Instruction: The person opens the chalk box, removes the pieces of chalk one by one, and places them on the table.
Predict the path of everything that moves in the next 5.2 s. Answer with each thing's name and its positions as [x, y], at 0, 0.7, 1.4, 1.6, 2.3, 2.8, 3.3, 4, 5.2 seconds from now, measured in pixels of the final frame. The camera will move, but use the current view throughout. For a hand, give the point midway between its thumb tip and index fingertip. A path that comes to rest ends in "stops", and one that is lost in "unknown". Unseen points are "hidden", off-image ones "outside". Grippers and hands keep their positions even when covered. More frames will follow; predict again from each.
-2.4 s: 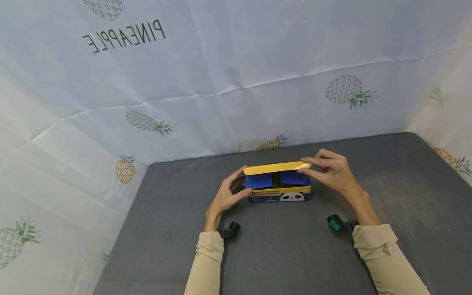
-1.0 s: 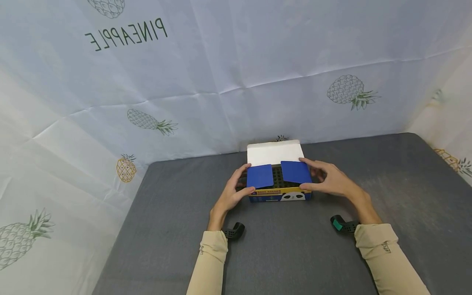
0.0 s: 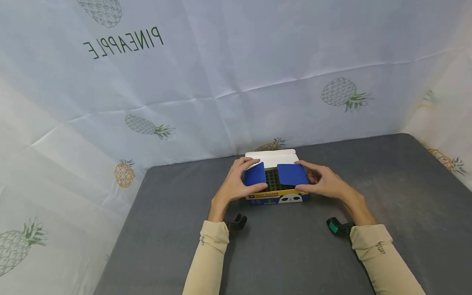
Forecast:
left hand: [264, 173] [243, 169] [234, 187] [240, 185] [251, 180] stops
right hand: [297, 176] [297, 176] [297, 176] [296, 176] [296, 175] [296, 174] [283, 171] [318, 174] [312, 178]

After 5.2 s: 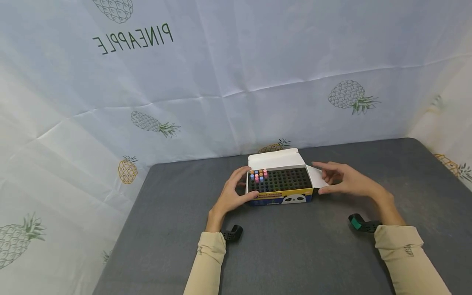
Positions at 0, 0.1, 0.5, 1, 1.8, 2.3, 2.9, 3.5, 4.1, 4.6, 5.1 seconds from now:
dark pink chalk stick: [265, 175] [265, 175] [265, 175] [265, 175] [266, 175] [264, 171] [276, 176] [310, 203] [327, 217] stops
right hand: [318, 180] [316, 179] [293, 172] [266, 175] [266, 176] [263, 171] [278, 168] [311, 195] [327, 207] [325, 209] [324, 211]

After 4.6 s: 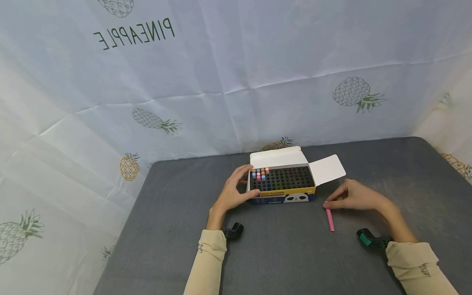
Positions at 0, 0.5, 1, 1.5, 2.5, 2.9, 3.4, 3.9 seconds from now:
right hand: [328, 209] [326, 211] [325, 210] [327, 205] [291, 175] [267, 173] stops

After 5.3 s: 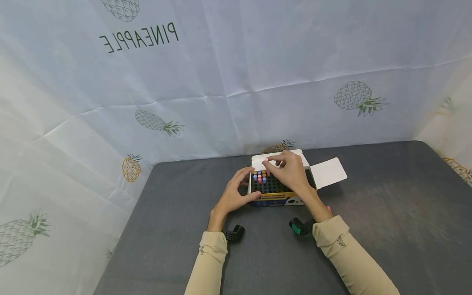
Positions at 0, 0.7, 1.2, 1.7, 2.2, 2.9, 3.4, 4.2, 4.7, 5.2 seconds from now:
light pink chalk stick: [267, 166] [273, 168] [281, 176] [293, 187] [313, 196] [340, 216] [338, 219] stops
right hand: [265, 162] [272, 161] [280, 168] [292, 179] [313, 192] [340, 208] [339, 210] [334, 209] stops

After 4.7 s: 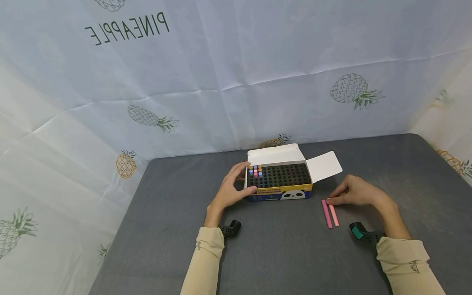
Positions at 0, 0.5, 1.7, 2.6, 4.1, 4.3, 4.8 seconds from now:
right hand: [329, 205] [329, 206] [348, 157] [299, 154] [260, 178] [260, 177] [256, 168]

